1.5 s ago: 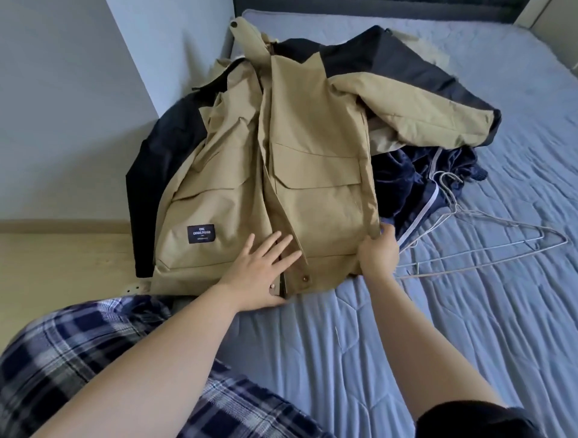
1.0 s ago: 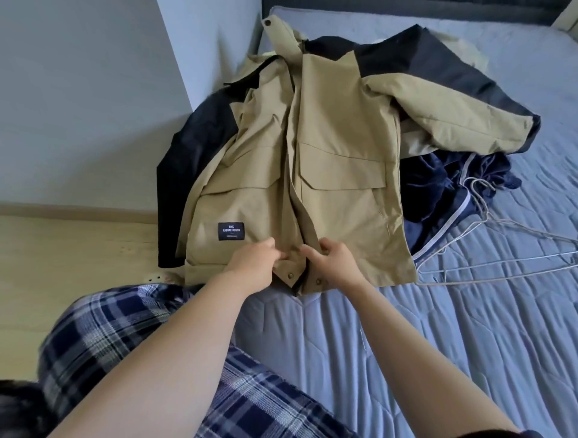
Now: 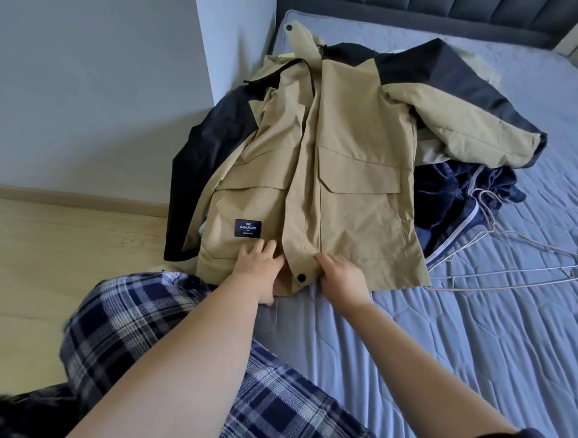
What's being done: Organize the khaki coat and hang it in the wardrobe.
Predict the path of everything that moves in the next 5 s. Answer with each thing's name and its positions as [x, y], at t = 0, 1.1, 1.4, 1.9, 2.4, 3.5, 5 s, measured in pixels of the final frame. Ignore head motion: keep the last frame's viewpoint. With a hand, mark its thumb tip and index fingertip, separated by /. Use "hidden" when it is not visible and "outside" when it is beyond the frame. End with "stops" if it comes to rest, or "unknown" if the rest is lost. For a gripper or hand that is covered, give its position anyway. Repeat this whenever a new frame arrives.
khaki and black coat: [316, 170] [325, 174] [325, 180] [326, 182] [329, 177] [325, 178] [324, 182]
pale pink wire hanger: [508, 253] [508, 253] [508, 253] [508, 253] [508, 253] [304, 99] [310, 222]
left hand: [270, 297]/[281, 254] [251, 273]/[261, 273] [286, 277]/[278, 285] [334, 270]/[328, 248] [360, 288]/[363, 262] [308, 273]/[308, 249] [251, 241]/[259, 239]
right hand: [329, 276]/[318, 256] [357, 273]/[348, 261] [339, 254]/[328, 241] [387, 247]/[385, 240] [444, 268]/[441, 267] [369, 168]/[355, 169] [379, 249]/[378, 240]

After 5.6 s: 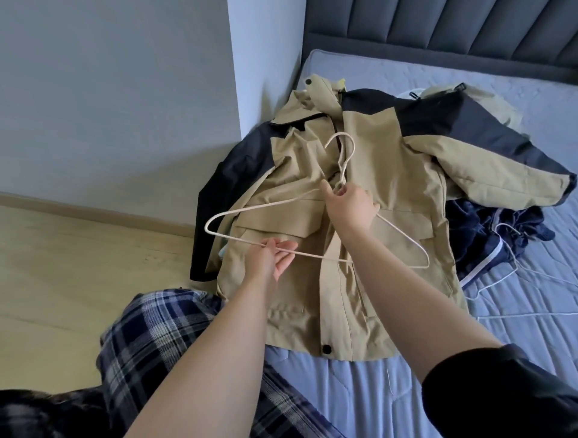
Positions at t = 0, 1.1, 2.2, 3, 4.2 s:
khaki and black coat: [339, 217] [339, 183] [343, 195] [351, 199] [337, 231]
pale pink wire hanger: [325, 221] [374, 189] [397, 173] [365, 125] [306, 108]
left hand: [274, 243]/[280, 242] [322, 150]/[332, 142] [277, 142]/[294, 137] [295, 111]/[295, 127] [264, 123]/[268, 130]
right hand: [326, 180]/[335, 200] [376, 159]/[379, 164] [415, 130]/[414, 143] [335, 84]/[343, 106] [282, 83]/[282, 95]

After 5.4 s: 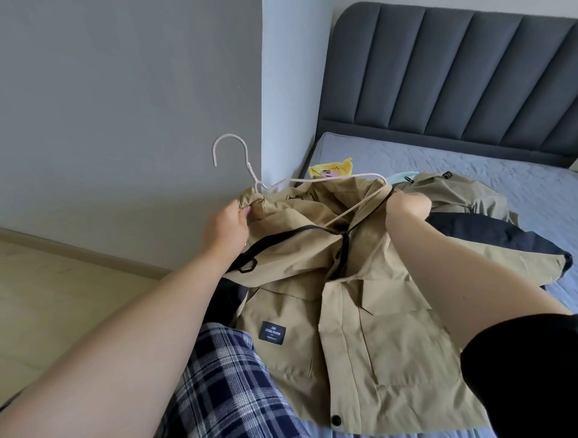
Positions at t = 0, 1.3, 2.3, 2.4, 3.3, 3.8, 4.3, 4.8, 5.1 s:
khaki and black coat: [343, 303] [323, 295] [6, 64] outside outside outside outside outside outside
pale pink wire hanger: [280, 194] [282, 183] outside outside outside outside outside outside outside
left hand: [244, 205]/[239, 219] [252, 186]/[243, 202] outside outside outside outside outside outside outside
right hand: [393, 193]/[393, 194] [347, 184]/[341, 181] outside outside outside outside/[83, 93] [104, 170]/[98, 178] outside outside

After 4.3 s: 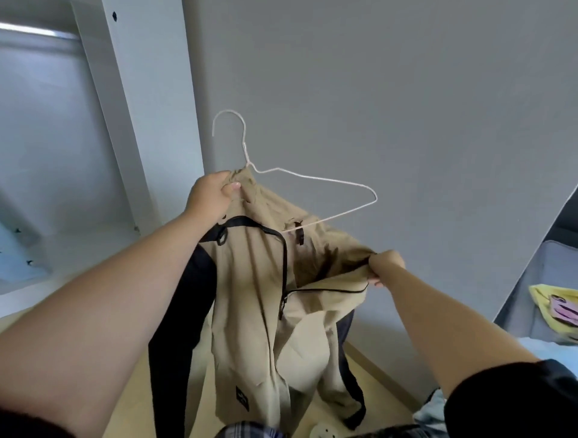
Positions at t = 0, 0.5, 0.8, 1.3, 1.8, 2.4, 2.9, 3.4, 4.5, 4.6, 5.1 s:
khaki and black coat: [271, 312] [296, 306] [304, 294] [294, 293] [287, 261] [314, 310] [322, 325] [319, 325] [334, 330] [335, 322] [395, 286]
pale pink wire hanger: [266, 188] [295, 181] [281, 191] [292, 149] [313, 118] [307, 199] [325, 194] [320, 216] [340, 210] [343, 204] [424, 131]
left hand: [233, 181]/[234, 186] [279, 223]/[284, 222] [257, 196]/[255, 209] [273, 175]/[246, 150] [265, 183]/[259, 174] [275, 208]/[267, 213] [287, 197]/[280, 192] [271, 218]/[277, 212] [278, 228]/[280, 227] [291, 219]/[285, 216] [338, 149]/[333, 147]
right hand: [377, 265]/[375, 271] [289, 207]/[291, 219] [330, 203]/[337, 190] [335, 180]/[343, 186] [365, 159]/[363, 152] [363, 210]/[359, 204] [375, 204]/[373, 205] [355, 225]/[348, 221] [401, 225]/[392, 222] [405, 219]/[400, 216] [525, 152]/[514, 150]

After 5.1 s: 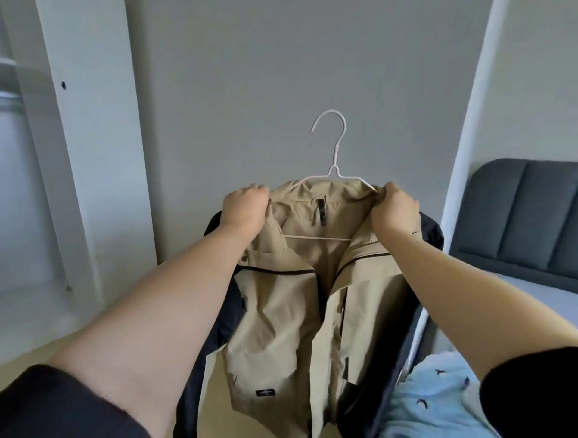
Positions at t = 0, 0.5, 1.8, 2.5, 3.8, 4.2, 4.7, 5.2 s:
khaki and black coat: [316, 312] [517, 224] outside outside outside outside outside outside
pale pink wire hanger: [330, 185] outside [501, 350] stops
left hand: [262, 201]/[258, 200] outside [489, 372]/[470, 336] outside/[489, 437] outside outside/[491, 436] outside/[485, 435] outside
right hand: [391, 200]/[386, 199] outside [536, 389]/[521, 370] outside outside outside [525, 426]/[518, 431] outside

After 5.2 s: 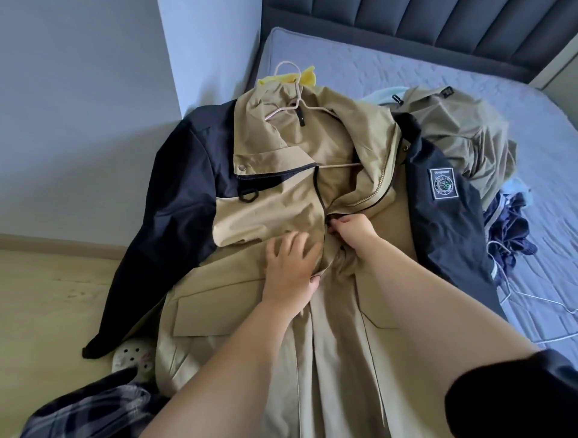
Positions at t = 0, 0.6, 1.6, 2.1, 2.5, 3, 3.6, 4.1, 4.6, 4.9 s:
khaki and black coat: [321, 266] [319, 264] [316, 261] [317, 259] [316, 254] [323, 252] [312, 242] [302, 251] [294, 255] [295, 252]
pale pink wire hanger: [300, 110] [300, 110] [300, 110] [300, 110] [300, 110] [300, 110] [300, 110] [300, 110] [249, 86] [266, 76]
left hand: [317, 277]/[313, 247] [317, 253]/[305, 254] [305, 261]/[300, 261] [304, 260]/[298, 262] [311, 264]/[300, 267] [320, 155]/[307, 173] [277, 193]/[267, 202] [268, 206]/[260, 222] [268, 210]/[260, 224] [263, 219]/[261, 229]
right hand: [331, 220]/[328, 231] [323, 223]/[326, 235] [331, 165]/[326, 181] [323, 143]/[317, 166] [321, 118]/[312, 140] [336, 125]/[331, 139] [326, 58]/[309, 75] [325, 120]/[332, 107] [315, 129]/[322, 126] [321, 132]/[326, 129]

